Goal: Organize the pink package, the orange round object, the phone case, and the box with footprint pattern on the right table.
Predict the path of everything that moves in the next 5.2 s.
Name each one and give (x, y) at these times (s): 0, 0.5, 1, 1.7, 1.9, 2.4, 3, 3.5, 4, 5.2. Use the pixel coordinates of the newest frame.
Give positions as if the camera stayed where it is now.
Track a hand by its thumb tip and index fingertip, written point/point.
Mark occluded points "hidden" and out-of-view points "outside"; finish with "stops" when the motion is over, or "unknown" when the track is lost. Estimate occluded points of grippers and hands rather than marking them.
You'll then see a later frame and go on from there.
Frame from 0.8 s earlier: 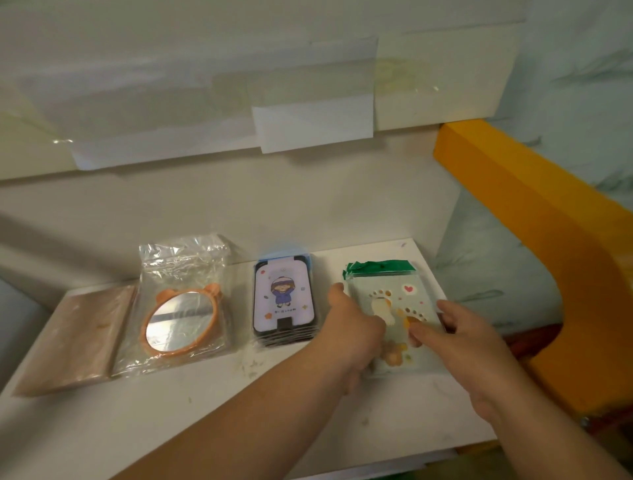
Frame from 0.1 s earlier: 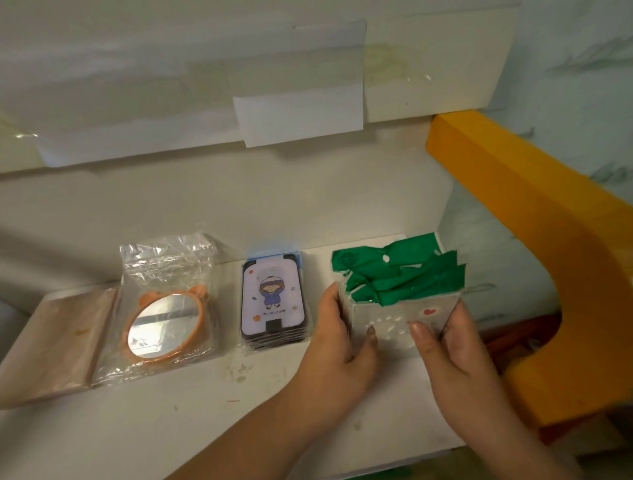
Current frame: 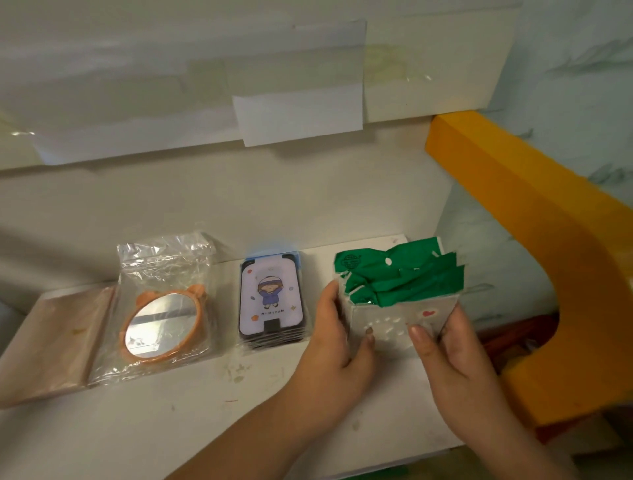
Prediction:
stack of footprint-pattern packages with green tops: (398, 302) (384, 280) (378, 281) (373, 289) stops
left hand: (365, 329)/(353, 277) (360, 290)/(362, 277) (361, 287)/(340, 277) (316, 339)/(307, 290) (199, 371)/(184, 321) (139, 372)/(148, 342) (123, 369)/(143, 334) (92, 407)/(82, 346) (43, 392)/(59, 355) (250, 350)/(273, 294)
right hand: (409, 327)/(415, 285) (403, 285)/(394, 284) (393, 294)/(395, 300) (348, 305)/(355, 270) (236, 344)/(234, 299) (160, 372)/(150, 336) (160, 373)/(155, 336) (109, 391)/(123, 332) (99, 393)/(100, 348) (279, 344)/(273, 297)

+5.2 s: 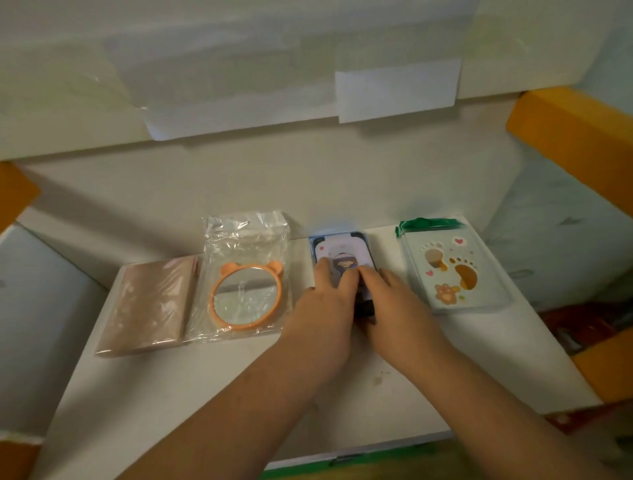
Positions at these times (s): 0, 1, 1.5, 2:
left hand: (334, 321)/(353, 270) (466, 335)/(451, 285) (477, 329)/(458, 294) (478, 327)/(458, 293)
right hand: (358, 317)/(352, 273) (463, 311)/(467, 279) (471, 304)/(475, 280) (465, 307)/(476, 282)

